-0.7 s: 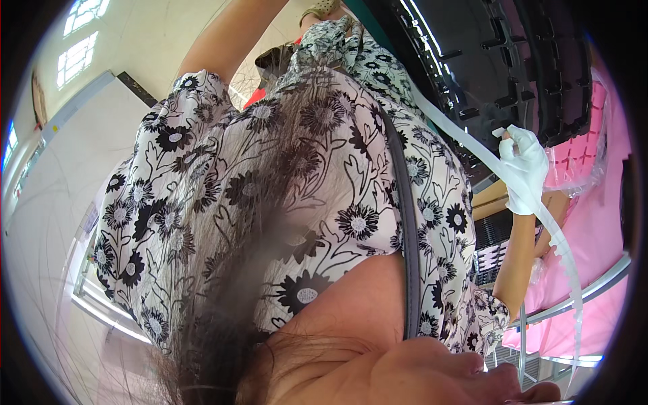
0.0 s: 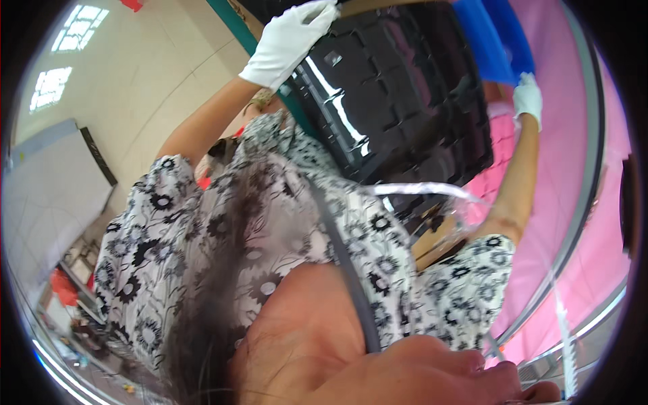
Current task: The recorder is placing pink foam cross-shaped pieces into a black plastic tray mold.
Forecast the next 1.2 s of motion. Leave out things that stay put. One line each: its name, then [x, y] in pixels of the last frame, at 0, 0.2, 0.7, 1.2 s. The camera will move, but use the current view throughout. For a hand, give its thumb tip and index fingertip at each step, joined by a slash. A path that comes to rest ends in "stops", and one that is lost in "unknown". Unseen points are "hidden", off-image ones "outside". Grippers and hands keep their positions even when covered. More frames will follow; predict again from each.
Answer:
translucent white toothed strip: [476, 200] [476, 200] [469, 188] [476, 129]
black plastic tray: [400, 106] [396, 113] [362, 86] [335, 91]
blue plastic bin: [494, 40] [473, 49] stops
left hand: [337, 9]/outside [398, 42]/[406, 11] [456, 204]/[452, 209] [461, 143]/[438, 165]
right hand: [523, 81]/[523, 71] [507, 78]/[506, 60] [465, 67]/[465, 52] [484, 132]/[462, 109]

